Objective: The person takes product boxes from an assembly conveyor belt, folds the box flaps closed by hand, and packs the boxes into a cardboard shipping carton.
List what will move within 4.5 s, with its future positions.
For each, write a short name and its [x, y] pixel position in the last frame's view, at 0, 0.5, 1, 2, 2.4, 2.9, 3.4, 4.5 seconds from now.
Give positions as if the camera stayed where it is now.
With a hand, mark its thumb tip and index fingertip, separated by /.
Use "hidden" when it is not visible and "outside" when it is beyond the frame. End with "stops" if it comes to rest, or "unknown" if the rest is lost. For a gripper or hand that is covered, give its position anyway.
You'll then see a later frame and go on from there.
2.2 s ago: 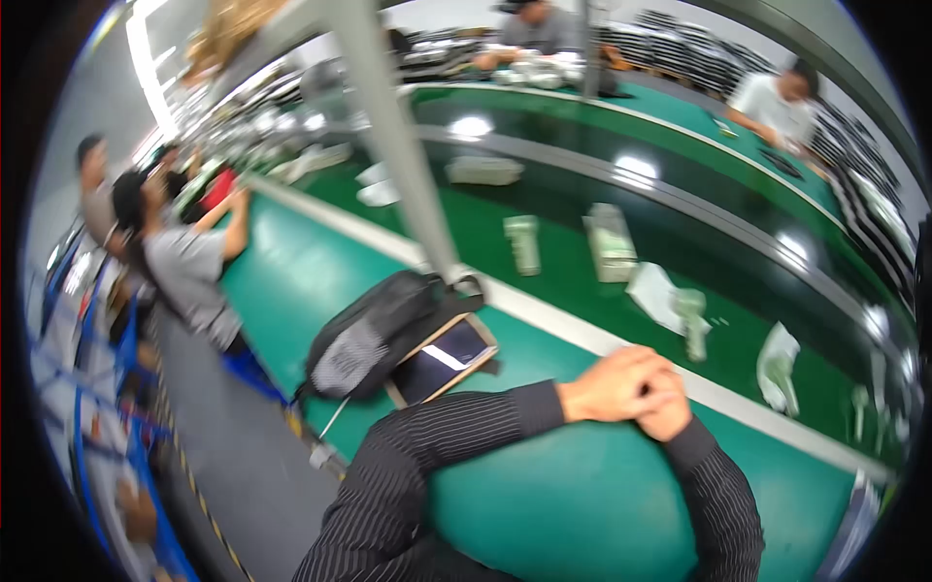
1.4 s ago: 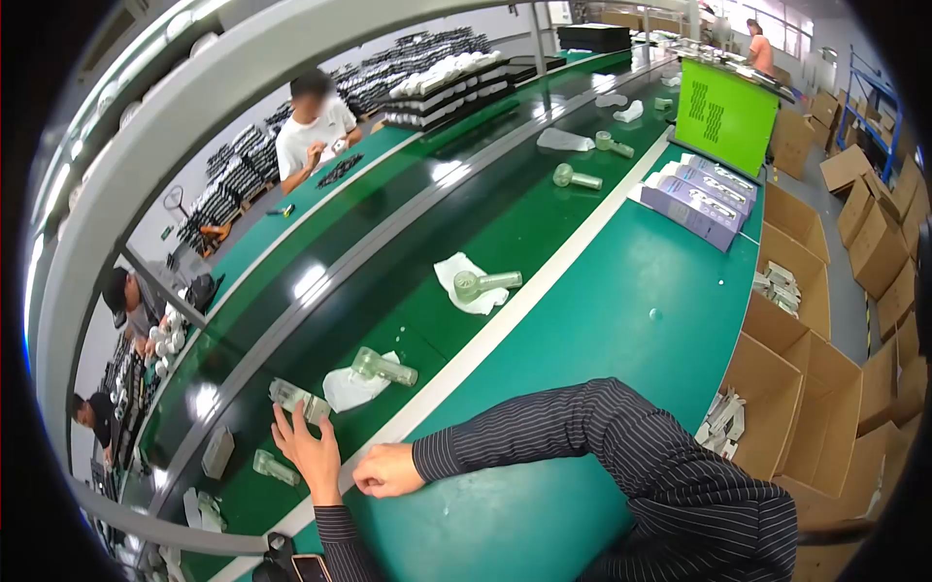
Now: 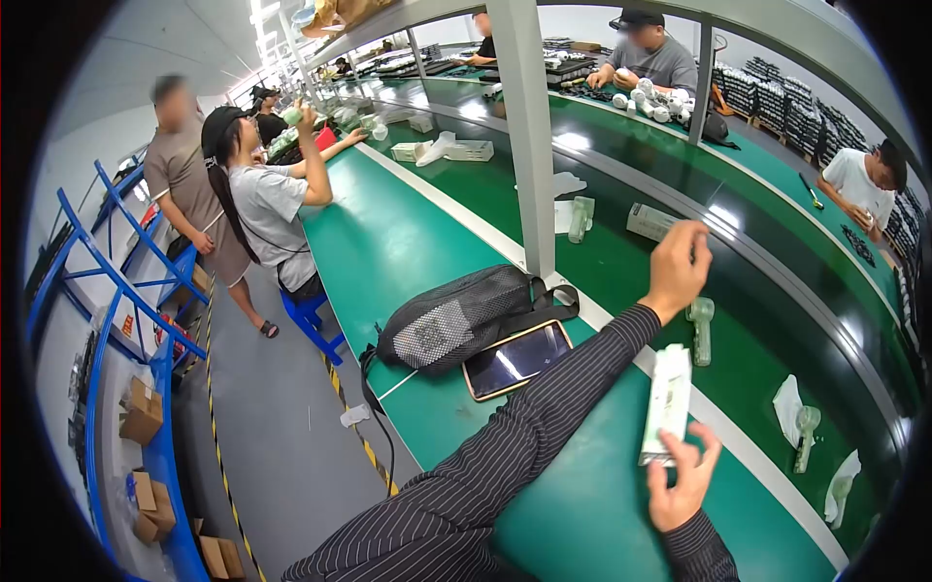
white product box: [667, 404] [656, 412] [668, 420] [701, 417] stops
white product box: [652, 223] [652, 223] [693, 244] [678, 409] [671, 427] [675, 420] [677, 417] [691, 413]
white product box: [469, 150] [469, 150] [469, 150] [469, 150] [469, 150] [469, 150] [469, 150] [559, 198]
left hand: [704, 243]/[702, 230] [676, 247]/[675, 219] [680, 260]/[678, 224] [640, 453]/[670, 413] [652, 439]/[672, 402] [644, 358]/[647, 325] [628, 332]/[628, 298] [613, 199]/[602, 161]
right hand: [657, 468]/[664, 437] [629, 475]/[656, 438] [633, 474]/[647, 439] [641, 465]/[688, 415] [641, 465]/[678, 417] [635, 470]/[665, 426] [641, 466]/[668, 424] [645, 461]/[660, 425]

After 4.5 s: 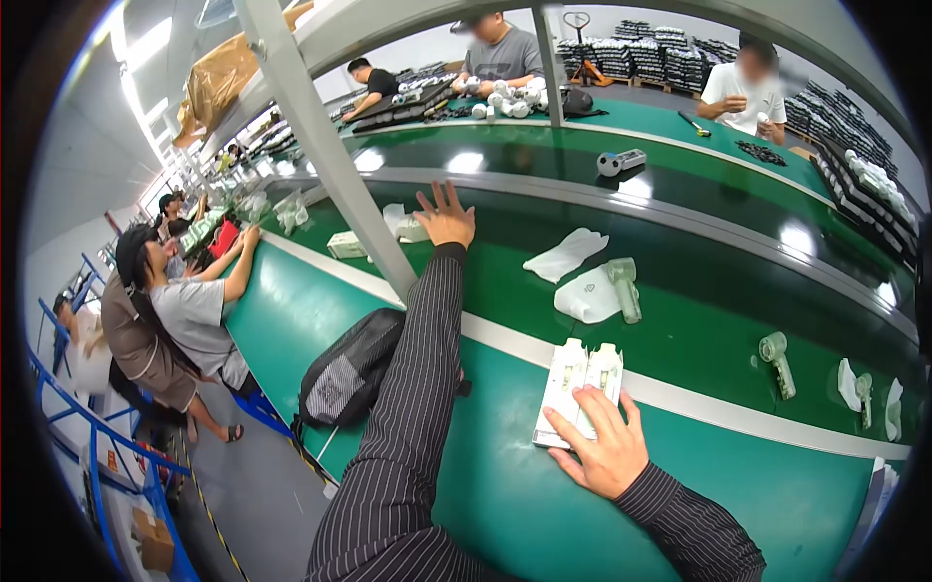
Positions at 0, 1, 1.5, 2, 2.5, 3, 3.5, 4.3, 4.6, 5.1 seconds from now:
white product box: [599, 393] [598, 389] [593, 391] [587, 385] [597, 391] [593, 426] hidden hidden hidden hidden
white product box: [561, 393] [562, 389] [553, 387] [559, 381] [571, 389] [570, 424] hidden hidden hidden hidden
white product box: [417, 228] [505, 385] [518, 379] [520, 372] [538, 381] [540, 420] hidden outside stops
left hand: [471, 210]/[447, 180] [496, 447]/[549, 399] [493, 359]/[498, 348] [492, 372]/[502, 360] [494, 385]/[510, 369] [492, 361]/[504, 348] [498, 368]/[509, 357] [527, 418]/[539, 394] [527, 412]/[531, 383] [548, 439]/[543, 399]
right hand: [558, 451]/[551, 413] [533, 452]/[541, 404] [511, 446]/[514, 390] [514, 438]/[521, 388] [516, 444]/[526, 391] [509, 467]/[526, 422] unknown

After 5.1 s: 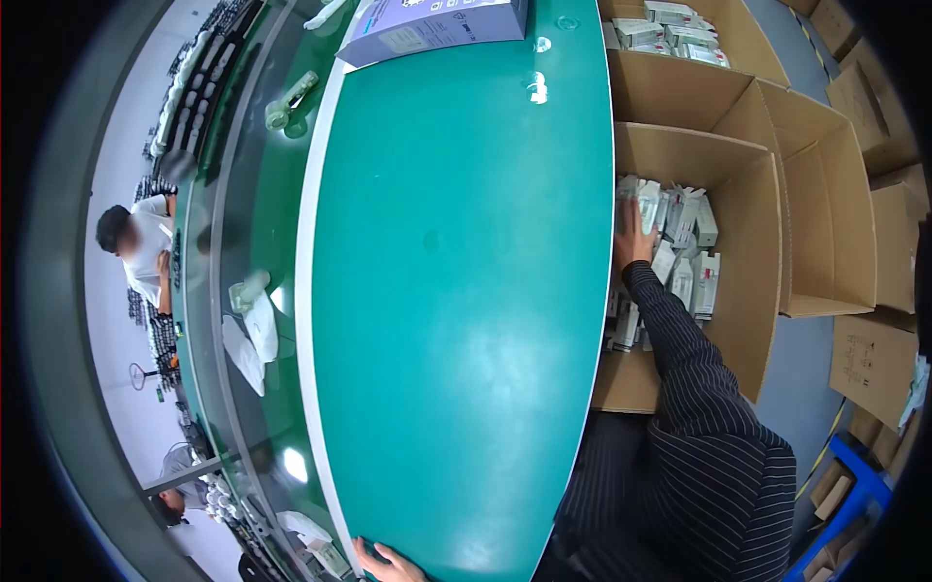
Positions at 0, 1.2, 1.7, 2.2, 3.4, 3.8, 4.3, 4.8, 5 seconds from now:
white product box: [329, 559] [329, 559] [329, 559] [329, 559] [323, 486] [311, 512] [313, 515] [306, 490] [306, 476]
white product box: hidden hidden hidden [292, 537] [292, 537] [292, 537] [286, 517] [305, 526] [298, 514]
left hand: [380, 540]/[360, 536] [376, 547]/[360, 543] [375, 544]/[356, 540] [385, 545]/[365, 541] [339, 539]/[314, 537] [322, 544]/[311, 555] [318, 539]/[310, 550] [310, 533]/[305, 523] [304, 517]/[300, 505]
right hand: [614, 230]/[599, 204] [594, 255]/[593, 213] [578, 276]/[579, 245] [482, 292]/[479, 267] [419, 385]/[413, 369] [343, 535]/[335, 538] [293, 502]/[276, 504] [344, 522]/[307, 518] [339, 519]/[301, 516]

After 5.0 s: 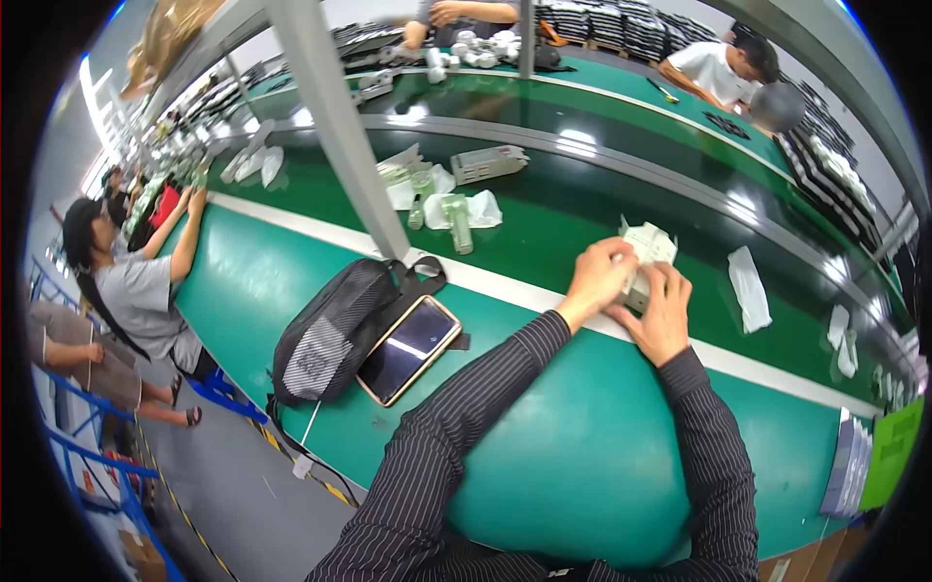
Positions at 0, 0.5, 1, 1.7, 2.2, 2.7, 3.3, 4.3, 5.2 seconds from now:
white product box: [635, 262] [621, 352] [634, 357] [648, 359] [652, 360] [647, 355] [650, 353] [639, 368] [641, 364]
white product box: [655, 265] [651, 359] [649, 357] [665, 361] [674, 361] [661, 357] [670, 359] [664, 374] [667, 375]
white product box: [488, 164] [488, 164] [519, 164] [566, 348] [571, 355] [567, 348] [626, 355] [608, 372] [597, 365]
white product box: [398, 166] [398, 166] [398, 166] [398, 166] [440, 174] [496, 295] [593, 340] [567, 346] [573, 360]
left hand: [634, 259]/[630, 249] [601, 276]/[591, 274] [517, 178]/[523, 151] [597, 401]/[614, 317] [453, 185]/[446, 152] [532, 344]/[544, 289] [559, 402]/[577, 333] [527, 380]/[565, 341] [533, 398]/[570, 358]
right hand: [614, 308]/[646, 263] [613, 405]/[631, 360] [608, 411]/[630, 369] [602, 420]/[620, 364] [586, 422]/[599, 366] [594, 415]/[603, 365] [596, 427]/[601, 357] [579, 416]/[610, 353] [584, 422]/[601, 361]

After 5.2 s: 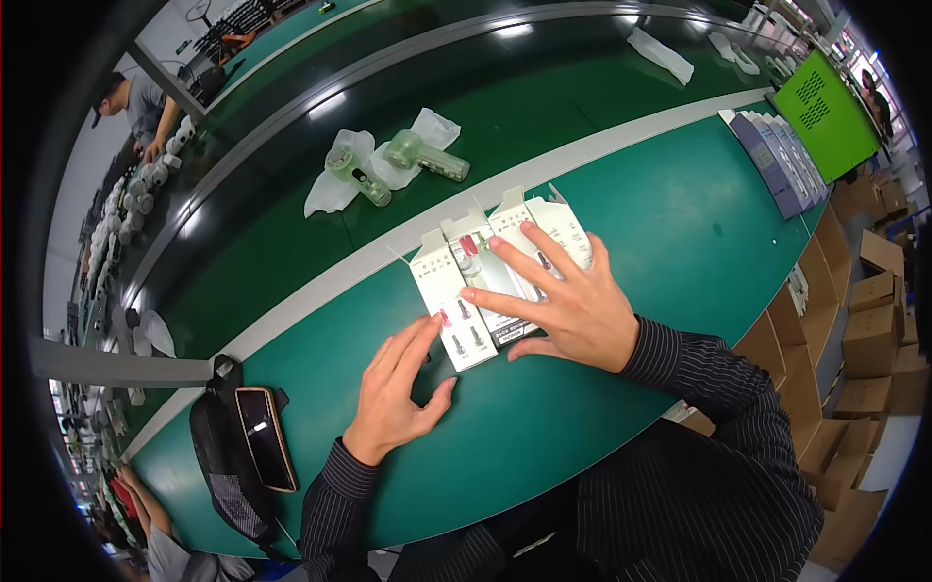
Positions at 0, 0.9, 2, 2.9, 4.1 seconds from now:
white product box: [521, 253] [761, 358] [639, 383] [632, 375] hidden
white product box: [561, 239] [768, 370] hidden hidden hidden
white product box: [486, 276] [753, 350] hidden hidden hidden
left hand: [446, 382]/[438, 318] [402, 349]/[391, 313] [388, 352]/[380, 322] [402, 348]/[388, 320] [411, 353]/[417, 333]
right hand: [519, 355]/[472, 292] [735, 367]/[768, 351] [601, 387]/[615, 361] [604, 377]/[612, 358] [588, 296]/[593, 283]

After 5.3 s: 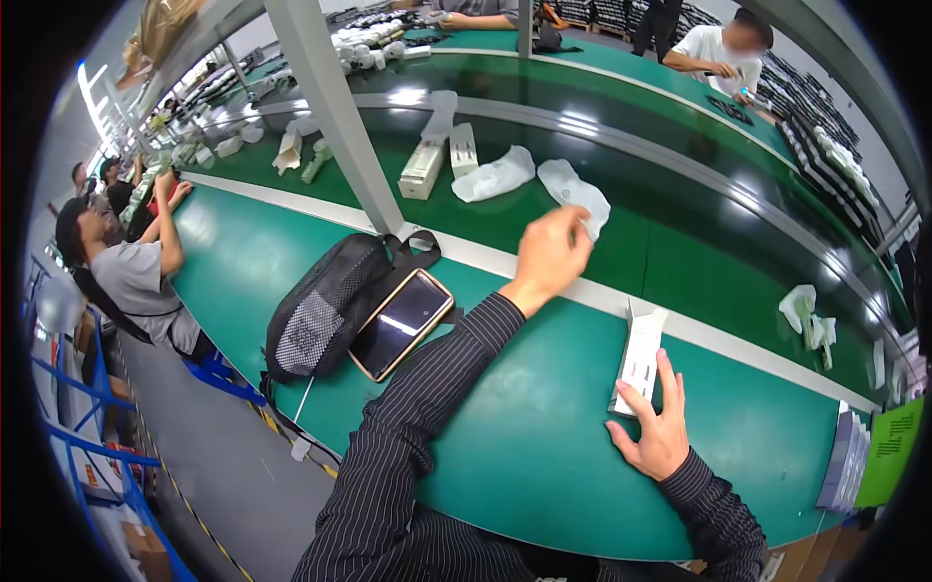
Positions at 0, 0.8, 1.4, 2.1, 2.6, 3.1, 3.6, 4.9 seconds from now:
white product box: [638, 361] [633, 354] [659, 357] [653, 360] [647, 352] [706, 391] outside hidden
white product box: [422, 167] [455, 139] [632, 320] [601, 328] [593, 326] [695, 389] outside hidden
white product box: [463, 150] [469, 147] [631, 334] [626, 346] [618, 341] [673, 371] outside hidden
left hand: [582, 229]/[584, 216] [470, 157]/[433, 136] [617, 364]/[625, 300] [581, 329]/[576, 294] [560, 324]/[566, 309] [524, 276]/[527, 252] [523, 304]/[525, 277] [519, 297]/[522, 284]
right hand: [614, 431]/[623, 384] [602, 411]/[615, 375] [606, 409]/[639, 358] [590, 407]/[621, 352] [560, 394]/[581, 327] [599, 416]/[655, 366] outside [662, 528]/[679, 521]

